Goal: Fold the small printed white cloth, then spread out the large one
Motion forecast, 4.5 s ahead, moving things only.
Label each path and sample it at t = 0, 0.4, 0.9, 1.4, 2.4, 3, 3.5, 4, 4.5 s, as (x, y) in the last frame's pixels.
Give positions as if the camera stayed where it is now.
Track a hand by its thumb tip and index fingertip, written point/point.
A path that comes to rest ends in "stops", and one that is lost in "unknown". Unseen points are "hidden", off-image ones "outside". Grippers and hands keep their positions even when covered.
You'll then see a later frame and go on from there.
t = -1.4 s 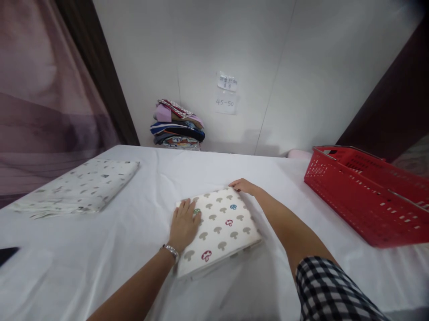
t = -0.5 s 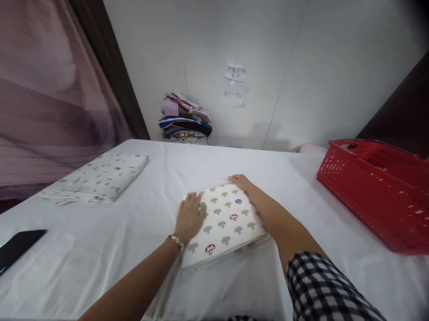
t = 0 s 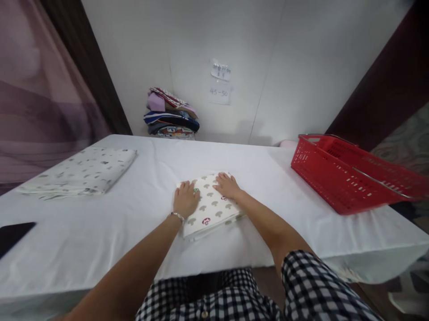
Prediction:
small white mushroom-print cloth: (210, 203) (211, 202) (215, 201) (218, 193) (222, 197) (221, 197) (221, 197) (223, 201) (222, 201)
left hand: (197, 192)/(194, 184) (196, 191)/(194, 183) (197, 194)/(197, 186) (201, 199)/(198, 189) (198, 200)/(193, 196) (198, 193)/(194, 196) (199, 193)/(195, 197) (203, 204)/(196, 206) (202, 202)/(197, 205)
right hand: (213, 189)/(214, 180) (221, 201)/(220, 194) (242, 193)/(243, 185) (204, 222)/(205, 207) (236, 228)/(230, 214) (219, 223)/(220, 209) (208, 208)/(211, 195) (199, 189)/(201, 180) (203, 200)/(203, 191)

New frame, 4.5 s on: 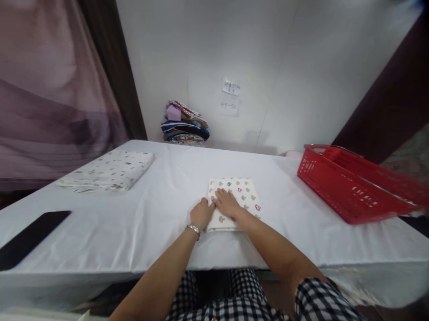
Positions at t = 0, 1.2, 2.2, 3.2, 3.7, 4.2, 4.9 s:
small white mushroom-print cloth: (233, 202) (213, 198) (213, 194) (213, 192) (221, 179) (232, 201) (230, 198)
left hand: (214, 202)/(208, 205) (225, 213)/(225, 199) (218, 209)/(222, 195) (216, 202)/(218, 186) (215, 171)/(210, 151) (208, 171)/(207, 165) (217, 202)/(205, 194)
right hand: (215, 200)/(214, 192) (242, 215)/(242, 207) (240, 213)/(238, 210) (233, 214)/(228, 205) (242, 199)/(258, 181) (263, 192)/(258, 187) (249, 194)/(253, 184)

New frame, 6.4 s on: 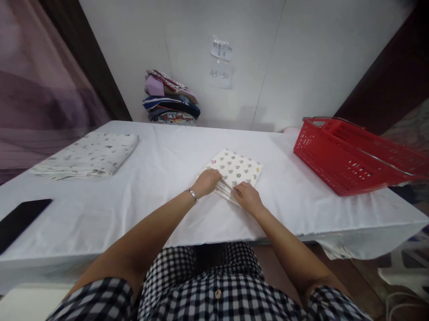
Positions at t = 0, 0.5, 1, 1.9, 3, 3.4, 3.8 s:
left hand: (218, 179)/(221, 182) (221, 182)/(223, 184) (227, 184)/(229, 186) (224, 188)/(226, 191) (205, 171)/(202, 175) (201, 170)/(200, 174) (199, 173)/(198, 173)
right hand: (234, 191)/(233, 192) (238, 191)/(233, 192) (235, 192)/(233, 191) (238, 195)/(230, 191) (233, 202)/(229, 197) stops

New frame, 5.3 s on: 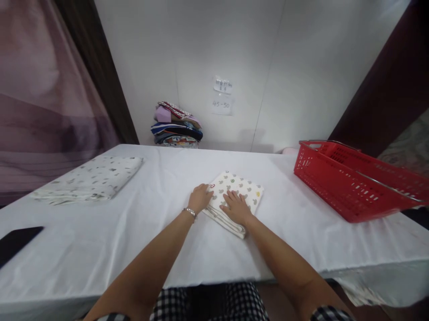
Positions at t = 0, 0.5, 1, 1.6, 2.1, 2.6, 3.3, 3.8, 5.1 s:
small white mushroom-print cloth: (233, 201) (230, 206) (229, 208) (231, 209) (231, 206) stops
left hand: (212, 193)/(211, 190) (203, 214)/(201, 201) (229, 229)/(227, 208) (225, 210)/(222, 198) (224, 211)/(222, 197) (224, 211)/(222, 200) (213, 221)/(206, 208) (226, 227)/(227, 223) (237, 231)/(237, 220)

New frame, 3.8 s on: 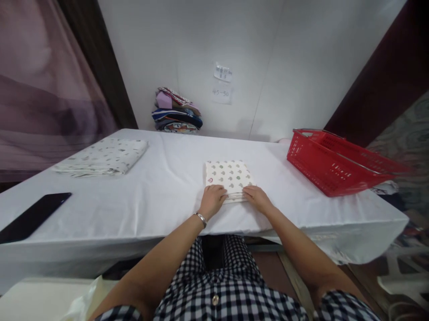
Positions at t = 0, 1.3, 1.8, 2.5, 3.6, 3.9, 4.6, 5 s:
left hand: (226, 196)/(227, 194) (235, 200)/(235, 192) (233, 197)/(233, 197) (231, 200)/(231, 203) (238, 202)/(236, 194) (221, 184)/(218, 176) (217, 186)/(209, 178) (226, 195)/(223, 186)
right hand: (244, 194)/(240, 192) (244, 198)/(240, 197) (245, 197)/(241, 196) (246, 201)/(241, 201) (233, 183)/(233, 177) (234, 183)/(234, 177) unknown

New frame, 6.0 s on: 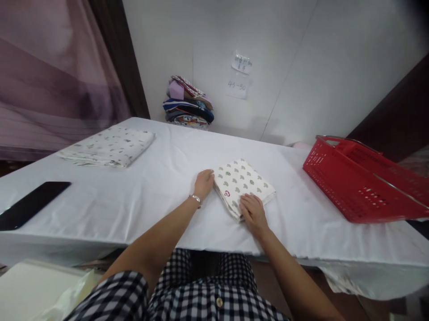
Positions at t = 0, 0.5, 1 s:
left hand: (214, 176)/(215, 173) (230, 204)/(229, 209) (236, 207)/(237, 213)
right hand: (241, 206)/(236, 200) (234, 212)/(232, 206) (241, 212)/(237, 210)

